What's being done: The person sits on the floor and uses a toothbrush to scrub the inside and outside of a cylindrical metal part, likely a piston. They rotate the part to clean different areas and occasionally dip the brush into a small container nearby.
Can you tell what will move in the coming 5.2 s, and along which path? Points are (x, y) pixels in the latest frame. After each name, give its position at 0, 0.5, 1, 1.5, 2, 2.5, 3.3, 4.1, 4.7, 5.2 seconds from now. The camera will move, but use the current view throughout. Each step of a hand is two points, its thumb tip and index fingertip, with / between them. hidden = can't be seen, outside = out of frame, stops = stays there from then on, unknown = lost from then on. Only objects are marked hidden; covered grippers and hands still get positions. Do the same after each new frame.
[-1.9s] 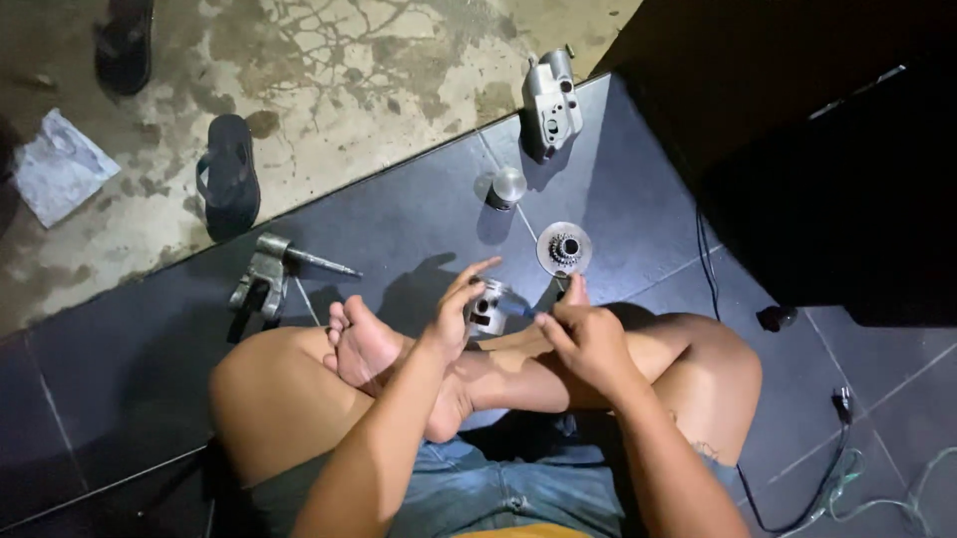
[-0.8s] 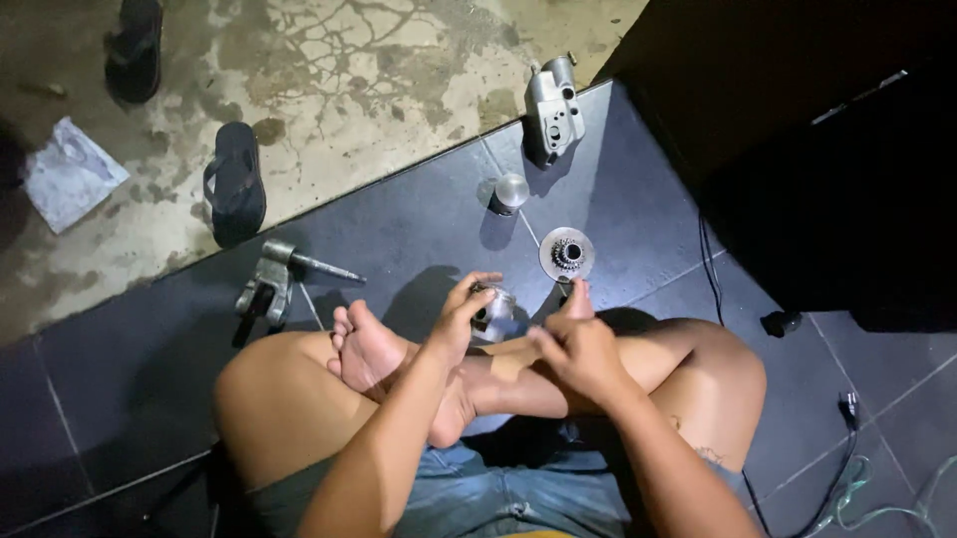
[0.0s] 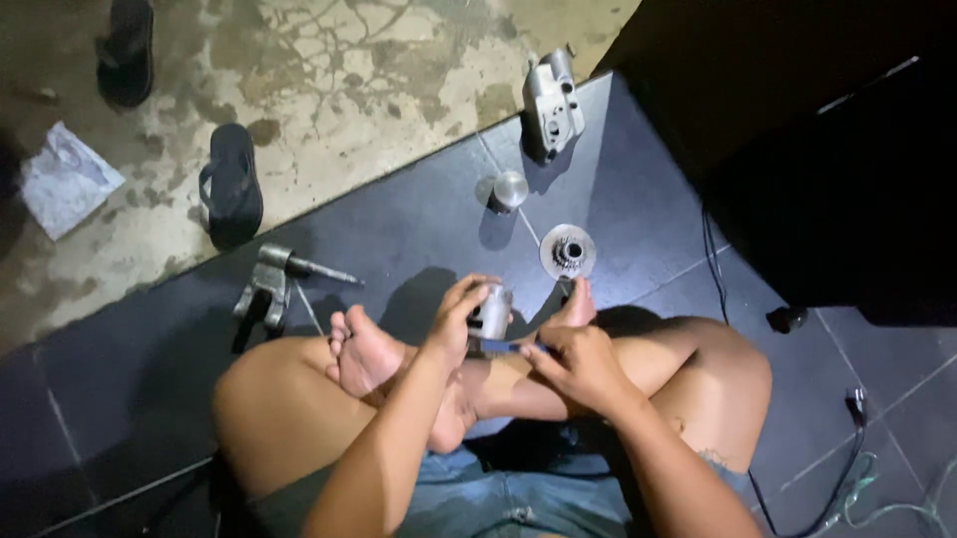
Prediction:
blue toothbrush: (519, 348) (527, 333) (530, 316) (527, 315) (521, 338) (518, 328) (523, 309) (511, 321) (504, 335) (510, 329)
left hand: (485, 290)/(498, 283) (489, 288)/(502, 284) (492, 292)/(507, 286) (494, 292)/(509, 286) (491, 292)/(508, 285) (491, 294)/(505, 286) (466, 292)/(488, 286) (477, 295)/(496, 282) (471, 280)/(492, 284) (484, 290)/(497, 292)
right hand: (527, 351)/(551, 356) (531, 332)/(548, 341) (528, 320)/(543, 337) (528, 318)/(545, 332) (521, 333)/(538, 346) (519, 330)/(539, 340) (518, 322)/(536, 332) (509, 330)/(527, 338) (500, 326)/(520, 331) (504, 324)/(521, 331)

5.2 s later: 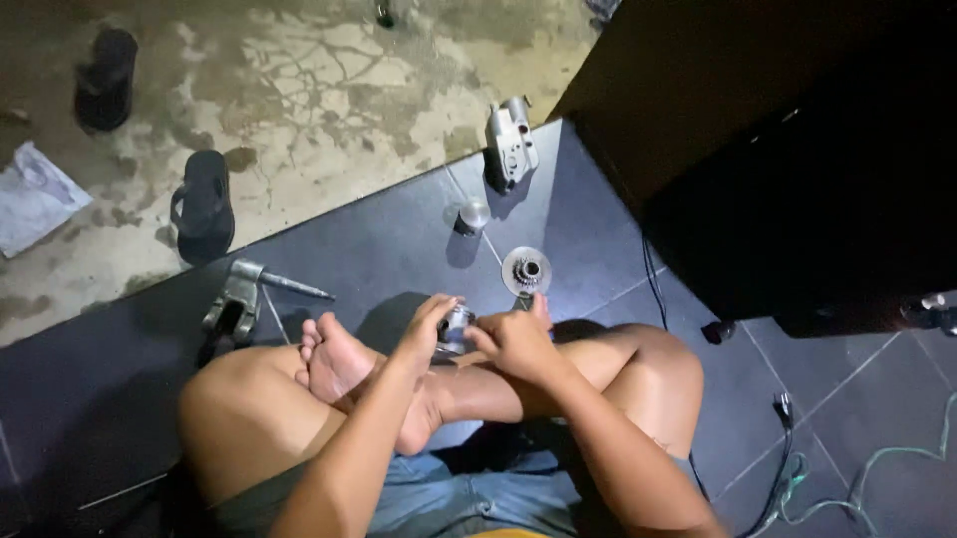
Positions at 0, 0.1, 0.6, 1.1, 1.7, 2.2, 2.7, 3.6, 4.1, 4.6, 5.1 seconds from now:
blue toothbrush: (474, 332) (474, 317) (478, 314) (474, 326) (483, 329) (486, 315) (496, 312) (500, 306) (497, 307) (492, 314) (480, 319)
right hand: (468, 327)/(484, 334) (470, 321)/(487, 329) (472, 321)/(486, 328) (472, 326)/(492, 337) (480, 325)/(495, 329) (481, 319)/(496, 319) (486, 316)/(499, 315) (493, 309)/(506, 308) (492, 312)/(501, 311) (490, 318)/(498, 318) (478, 319)/(490, 319)

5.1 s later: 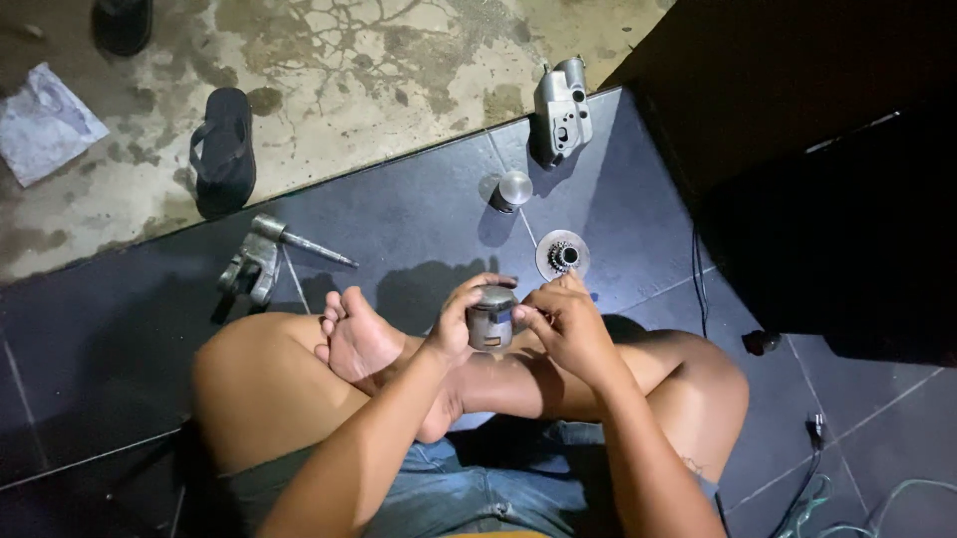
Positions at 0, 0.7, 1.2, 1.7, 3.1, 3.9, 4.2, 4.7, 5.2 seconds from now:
silver piston with side ports: (490, 318) (489, 320) (488, 319) (486, 321) (465, 274) (447, 274) (447, 274) (437, 272) (414, 268)
blue toothbrush: (520, 311) (531, 309) (517, 315) (529, 312) (498, 313) (462, 344) (463, 347) (466, 347) (447, 343)
metal disc with gear hub: (562, 256) (562, 256) (562, 256) (562, 256) (562, 256) (564, 260) (511, 250) (498, 281) (511, 269)
left hand: (478, 292)/(509, 282) (469, 296)/(505, 286) (470, 292)/(503, 283) (469, 293)/(504, 288) (449, 257)/(466, 258) (425, 262)/(451, 258) (429, 263)/(453, 260) (415, 260)/(444, 257) (387, 256)/(417, 247)
right hand: (519, 312)/(530, 312) (523, 310)/(534, 318) (521, 311)/(532, 315) (525, 316)/(536, 318) (492, 320)/(501, 312) (565, 265)/(585, 253) (529, 264)/(527, 246) (488, 291)/(515, 271) (513, 276)/(523, 256)

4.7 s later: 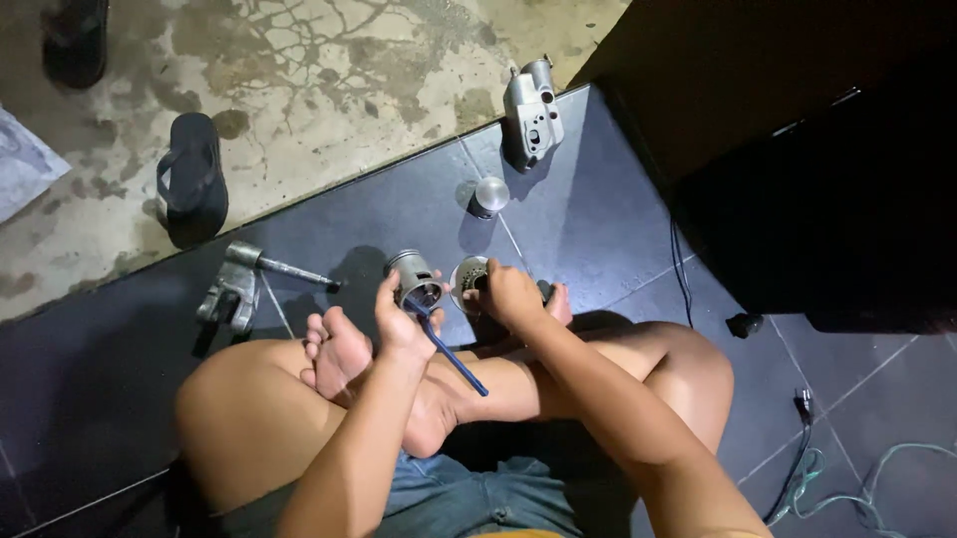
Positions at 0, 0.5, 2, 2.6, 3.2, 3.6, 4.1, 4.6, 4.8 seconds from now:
silver piston with side ports: (414, 281) (390, 278) (398, 277) (401, 279) (431, 283) (441, 291) stops
blue toothbrush: (450, 353) (430, 350) (436, 353) (437, 352) (473, 350) (478, 337) (475, 333) (468, 354) (467, 338)
left hand: (391, 271)/(420, 265) (361, 269)/(392, 257) (371, 269)/(401, 259) (374, 269)/(403, 260) (418, 281)/(440, 270) (417, 275)/(436, 267) (418, 279)/(440, 269) (434, 277)/(443, 262) (425, 279)/(436, 259)
right hand: (468, 295)/(493, 273) (491, 278)/(499, 257) (490, 283)/(479, 262) (489, 280)/(479, 260) (480, 360)/(479, 353) (479, 347)/(471, 324) (478, 343)/(475, 348) (471, 356)/(475, 355) (470, 346)/(474, 348)

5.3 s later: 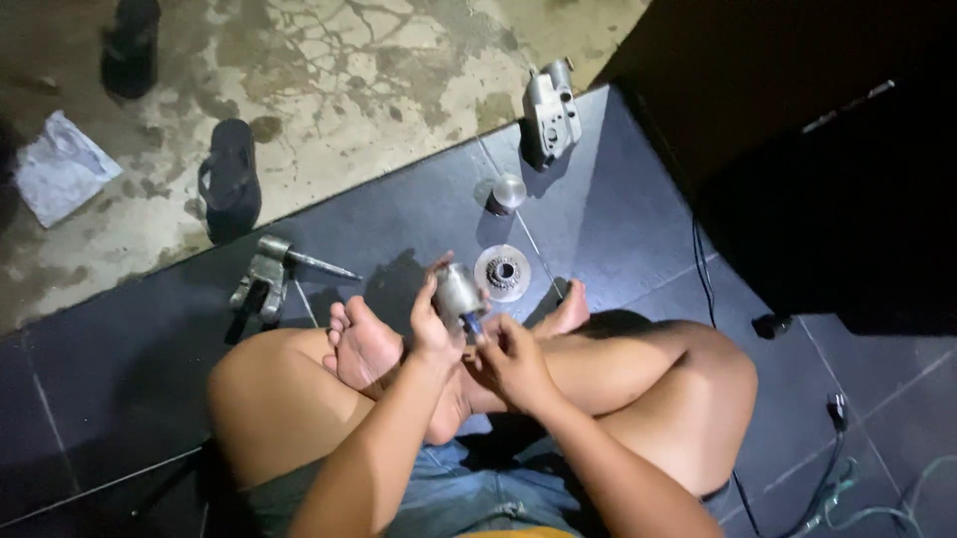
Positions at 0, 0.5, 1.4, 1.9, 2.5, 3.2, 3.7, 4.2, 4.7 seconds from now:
silver piston with side ports: (458, 294) (451, 294) (450, 298) (455, 294) (438, 286) (456, 294) (456, 292) (446, 310) (454, 302)
left hand: (431, 276)/(451, 256) (421, 274)/(447, 259) (423, 275)/(452, 257) (426, 280)/(456, 258) (422, 278)/(430, 256) (445, 289)/(456, 264) (435, 275)/(449, 269) (413, 286)/(454, 274) (429, 283)/(451, 263)
right hand: (481, 343)/(480, 344) (478, 350)/(479, 351) (479, 356)/(480, 357) (476, 339)/(476, 342) (496, 347)/(497, 322) (486, 368)/(480, 311) (483, 398)/(478, 319) (470, 383)/(471, 328) (485, 372)/(470, 332)

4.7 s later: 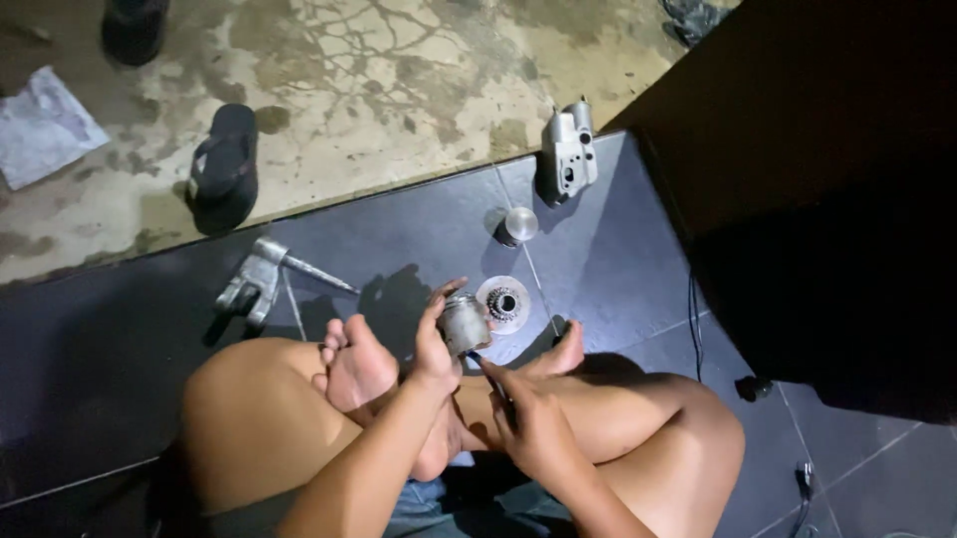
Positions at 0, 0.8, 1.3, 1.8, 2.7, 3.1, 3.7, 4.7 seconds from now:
silver piston with side ports: (464, 323) (474, 321) (470, 321) (467, 317) (476, 326) (487, 374) (539, 466) (507, 479)
blue toothbrush: (487, 372) (494, 368) (490, 371) (499, 369) (503, 385) (507, 433) outside outside
left hand: (441, 300)/(464, 281) (460, 297)/(477, 290) (451, 294)/(475, 287) (445, 289)/(472, 284) (452, 302)/(481, 291) (466, 348)/(486, 343) (514, 444)/(545, 412) (470, 454)/(510, 423)
right hand: (495, 402)/(485, 359) (501, 396)/(490, 357) (496, 389)/(495, 359) (509, 394)/(500, 359) (511, 412)/(509, 379) (520, 471)/(514, 431) outside outside

